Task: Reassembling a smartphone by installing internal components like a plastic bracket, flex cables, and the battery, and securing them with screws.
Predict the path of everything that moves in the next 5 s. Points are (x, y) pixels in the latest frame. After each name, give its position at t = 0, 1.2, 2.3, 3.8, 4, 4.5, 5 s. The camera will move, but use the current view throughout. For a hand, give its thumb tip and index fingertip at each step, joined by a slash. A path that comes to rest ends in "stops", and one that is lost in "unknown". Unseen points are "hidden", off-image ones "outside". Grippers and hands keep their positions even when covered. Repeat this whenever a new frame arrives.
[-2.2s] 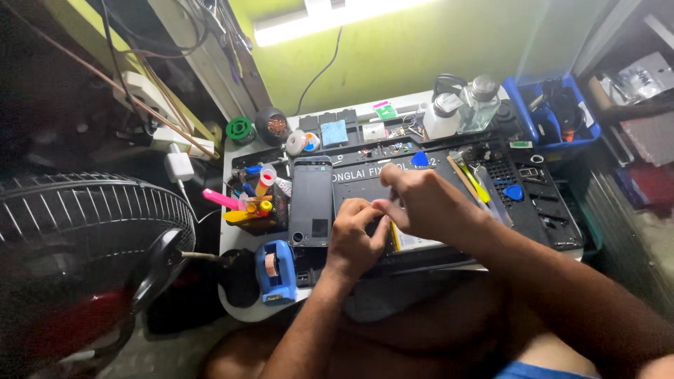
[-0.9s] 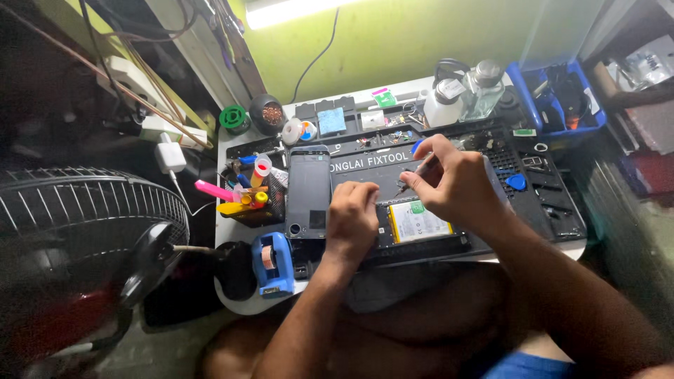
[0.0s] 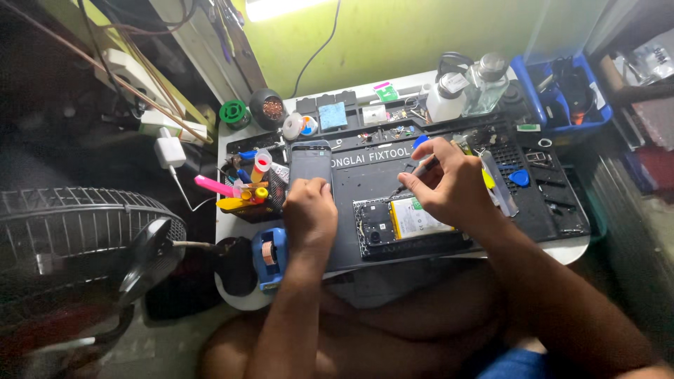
black precision screwdriver: (419, 171) (379, 162) (408, 135) (388, 192) (391, 201) (372, 195) (378, 194)
left hand: (327, 200)/(326, 198) (325, 203)/(326, 188) (329, 206)/(332, 189) (384, 205)/(387, 196) (389, 214)/(389, 205) (380, 200)/(380, 189) (380, 202)/(380, 191)
right hand: (404, 174)/(414, 159) (373, 160)/(377, 148) (402, 134)/(407, 126) (408, 198)/(405, 161) (409, 194)/(405, 191) (474, 185)/(474, 185) (546, 175)/(542, 169)

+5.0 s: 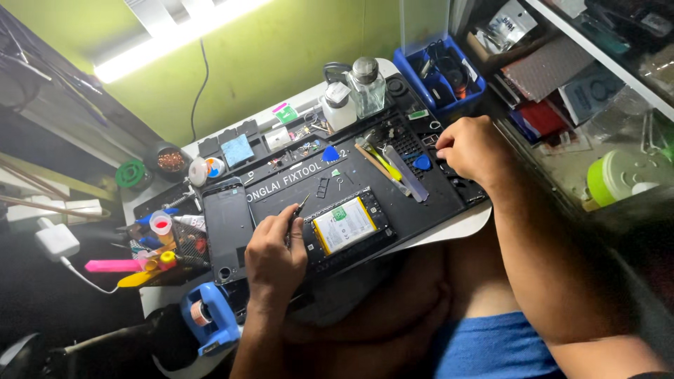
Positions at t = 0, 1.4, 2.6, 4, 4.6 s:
black precision screwdriver: (294, 217) (287, 235) (274, 231) (299, 232) (379, 154)
left hand: (297, 224)/(296, 213) (284, 231)/(280, 223) (272, 224)/(265, 217) (289, 229)/(284, 220) (321, 230)/(315, 215)
right hand: (445, 151)/(441, 147) (362, 241)/(355, 218) (440, 141)/(442, 138) (327, 252)/(321, 209) (372, 150)/(371, 153)

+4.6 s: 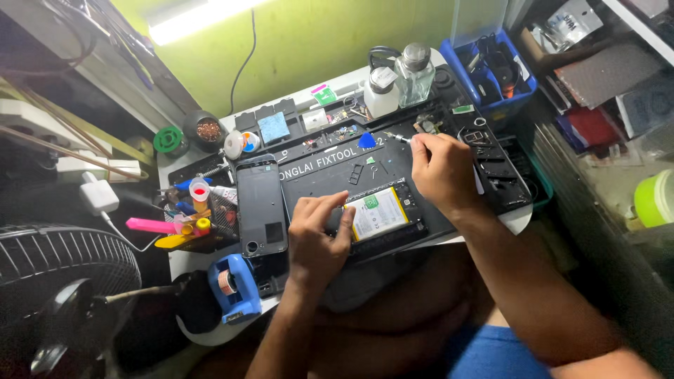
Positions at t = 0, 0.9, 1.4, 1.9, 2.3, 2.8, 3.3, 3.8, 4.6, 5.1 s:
black precision screwdriver: (419, 146) (388, 149) (412, 151) (434, 146) (449, 148) (447, 165) (427, 174) (428, 175) (452, 174) (355, 205)
left hand: (353, 216)/(349, 201) (345, 204)/(341, 188) (351, 222)/(346, 215) (351, 221)/(346, 215) (349, 222)/(345, 216) (349, 221)/(345, 215) (354, 223)/(348, 215) (384, 253)/(353, 203) (379, 250)/(354, 207) (350, 209)/(364, 206)
right hand: (412, 141)/(410, 144) (381, 151)/(381, 151) (408, 148)/(407, 147) (432, 147)/(431, 146) (454, 145)/(452, 146) (453, 165)/(451, 163) (431, 175)/(427, 171) (434, 173)/(429, 170) (456, 171)/(457, 168) (381, 260)/(370, 238)

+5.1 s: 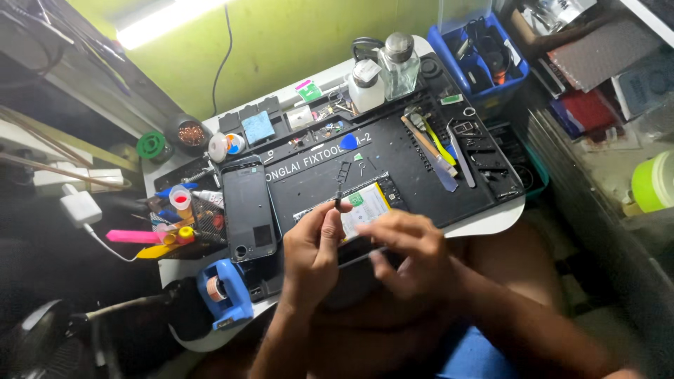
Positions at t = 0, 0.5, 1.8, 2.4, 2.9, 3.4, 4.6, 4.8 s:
black precision screwdriver: (337, 205) (357, 226) (319, 207) (320, 190) (375, 150) (374, 147) (371, 149) (368, 150)
left hand: (332, 210)/(347, 206) (351, 229)/(363, 227) (312, 210)/(326, 201) (302, 204)/(306, 196) (244, 215)/(223, 195) (343, 217)/(340, 209) (235, 209)/(247, 211) (231, 211)/(239, 206)
right hand: (363, 263)/(350, 241) (377, 207)/(376, 211) (381, 177)/(375, 176) (314, 196)/(312, 180) (363, 148)/(370, 141) (352, 149)/(363, 136) (350, 151)/(359, 137) (348, 153)/(357, 137)

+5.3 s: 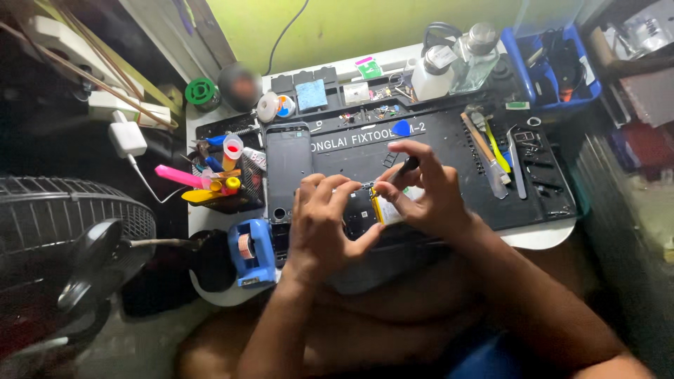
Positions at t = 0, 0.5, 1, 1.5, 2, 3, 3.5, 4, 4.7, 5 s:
black precision screwdriver: (401, 172) (391, 174) (377, 179) (372, 182) (367, 181) (374, 177) (374, 178) (379, 175) (380, 173) (390, 184)
left hand: (383, 230)/(362, 190) (383, 233)/(360, 202) (373, 228)/(362, 211) (375, 220)/(363, 216) (373, 219)/(363, 214) (370, 217)/(361, 213) (370, 214)/(362, 212) (375, 221)/(362, 199) (370, 212)/(361, 203) (320, 198)/(319, 198)
right hand: (373, 184)/(388, 142) (368, 182)/(376, 147) (370, 192)/(364, 172) (371, 188)/(368, 178) (372, 188)/(368, 180) (366, 178)/(373, 168) (364, 183)/(368, 166) (369, 183)/(367, 160) (372, 183)/(372, 162) (380, 192)/(383, 172)

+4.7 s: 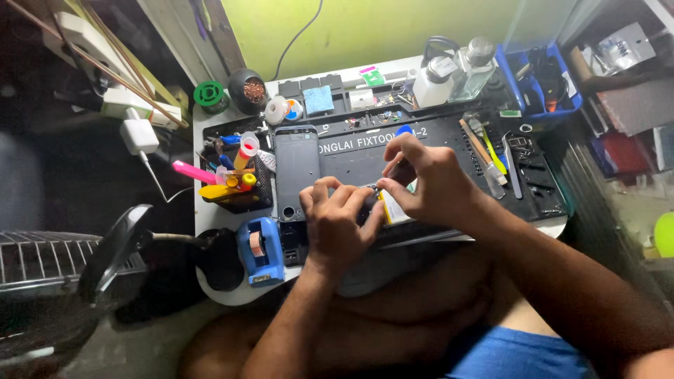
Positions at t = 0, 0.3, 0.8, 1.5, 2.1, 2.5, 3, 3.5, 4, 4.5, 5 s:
black precision screwdriver: (393, 171) (402, 181) (395, 195) (386, 195) (394, 194) (394, 192) (394, 191) (400, 191) stops
left hand: (380, 209)/(372, 201) (333, 195)/(331, 196) (315, 205)/(311, 198) (367, 216)/(367, 210) (370, 220)/(370, 219) (382, 223)/(375, 219) (380, 226)/(376, 225) (373, 218)/(373, 220) (377, 227)/(377, 219) stops
right hand: (385, 181)/(387, 160) (392, 189)/(396, 169) (392, 207)/(385, 194) (387, 204)/(387, 195) (387, 204)/(386, 186) (387, 205)/(382, 183) (391, 201)/(384, 181) (394, 198)/(395, 181) (394, 197)/(395, 179) (398, 199)/(394, 183) (398, 202)/(392, 185)

